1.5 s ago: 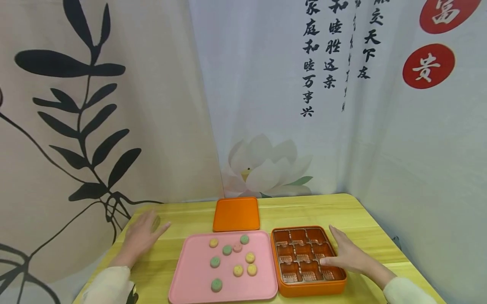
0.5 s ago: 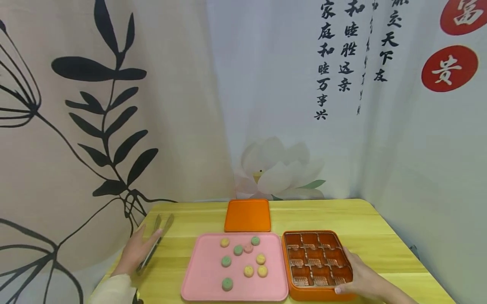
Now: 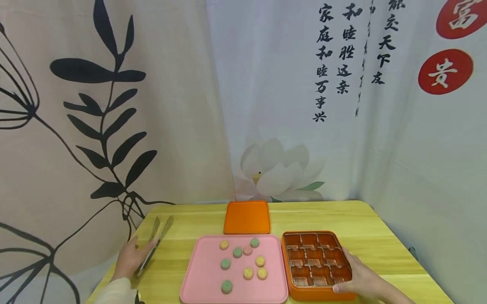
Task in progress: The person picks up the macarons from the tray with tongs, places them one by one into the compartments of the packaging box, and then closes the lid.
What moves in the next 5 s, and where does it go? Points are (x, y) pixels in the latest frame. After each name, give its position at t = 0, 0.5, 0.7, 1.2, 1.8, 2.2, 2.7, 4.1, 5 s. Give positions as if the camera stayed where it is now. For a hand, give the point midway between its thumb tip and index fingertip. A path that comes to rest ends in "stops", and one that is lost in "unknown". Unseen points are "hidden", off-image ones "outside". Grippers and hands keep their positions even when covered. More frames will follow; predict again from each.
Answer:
metal tongs: (153, 244) (153, 243) (153, 242) (153, 241) (155, 231) (173, 228) (188, 237) (201, 249) (240, 240)
yellow macaron: (224, 245) (224, 245) (224, 245) (224, 245) (224, 245) (224, 245) (224, 245) (222, 242) (263, 235)
left hand: (141, 237) (146, 246) (148, 248) (146, 255) (147, 245) (163, 238) (176, 246) (186, 259) (225, 244)

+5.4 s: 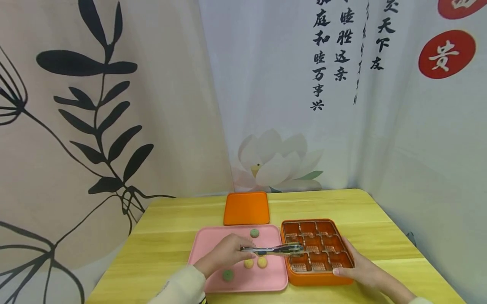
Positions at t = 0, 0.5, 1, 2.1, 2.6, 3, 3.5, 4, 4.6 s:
metal tongs: (272, 250) (274, 248) (252, 236) (200, 249) (202, 257) (204, 258) (204, 256) (209, 248) (224, 238)
yellow macaron: (298, 250) (297, 267) stops
green macaron: (226, 254) (226, 254) (226, 254) (226, 254) (226, 254) (226, 254) (226, 252) (230, 244) (247, 234)
left hand: (252, 254) (253, 255) (233, 243) (182, 258) (185, 265) (186, 266) (186, 266) (191, 256) (207, 246)

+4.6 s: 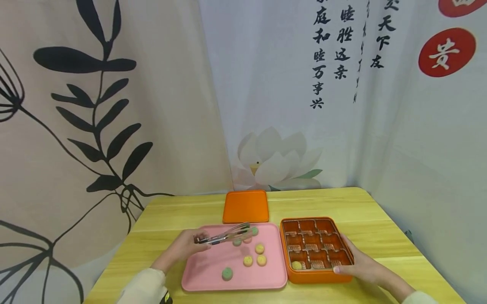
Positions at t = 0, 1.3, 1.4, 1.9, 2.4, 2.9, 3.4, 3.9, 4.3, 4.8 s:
metal tongs: (224, 236) (214, 243) (214, 243) (214, 242) (220, 236) (249, 231) (286, 241) (294, 245) (283, 237) (250, 235)
green macaron: (247, 232) (257, 238) stops
green macaron: (237, 241) (237, 241) (237, 241) (235, 238) (240, 231) (271, 227) (311, 241) (317, 265) stops
left hand: (206, 244) (197, 250) (198, 251) (197, 250) (203, 245) (231, 237) (263, 247) (270, 250) (261, 244) (233, 243)

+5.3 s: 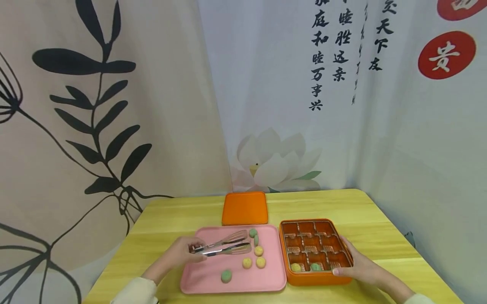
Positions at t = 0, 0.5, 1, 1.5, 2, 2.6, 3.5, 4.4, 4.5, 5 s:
metal tongs: (221, 246) (201, 264) (200, 273) (200, 270) (203, 265) (223, 249) (272, 236) (310, 243) (309, 242) (296, 231)
green macaron: (226, 276) (226, 276) (226, 276) (225, 268) (227, 261) (246, 246) (297, 231) (334, 267) stops
left hand: (203, 253) (183, 270) (181, 278) (183, 277) (185, 271) (206, 257) (255, 243) (290, 247) (289, 245) (275, 238)

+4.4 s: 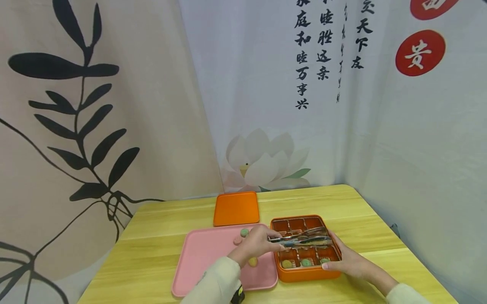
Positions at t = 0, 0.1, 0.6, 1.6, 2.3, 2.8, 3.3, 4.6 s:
metal tongs: (299, 240) (299, 238) (286, 228) (238, 227) (223, 237) (225, 240) (224, 240) (228, 234)
green macaron: (247, 240) (247, 240) (247, 240) (247, 240) (247, 240) (247, 240) (246, 239) (250, 228)
left hand: (280, 244) (279, 243) (266, 236) (222, 236) (207, 246) (208, 249) (208, 249) (213, 243)

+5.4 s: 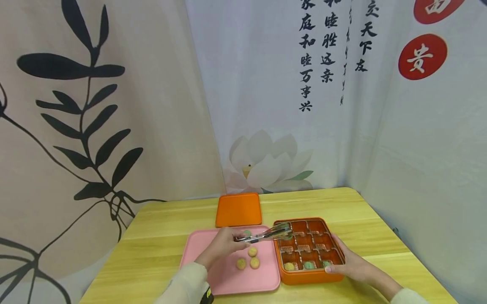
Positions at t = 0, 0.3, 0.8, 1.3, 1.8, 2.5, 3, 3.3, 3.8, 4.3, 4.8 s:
metal tongs: (263, 236) (263, 234) (255, 229) (237, 229) (220, 236) (214, 244) (217, 246) (218, 247) (217, 246) (218, 242) (232, 234)
green macaron: (287, 234) (287, 249) stops
pink macaron: (240, 242) (240, 242) (240, 242) (240, 242) (240, 242) (240, 242) (240, 242) (240, 242) (239, 240) (238, 234) (253, 226)
left hand: (245, 244) (246, 244) (239, 238) (221, 237) (205, 244) (198, 253) (201, 254) (202, 256) (201, 255) (201, 252) (217, 243)

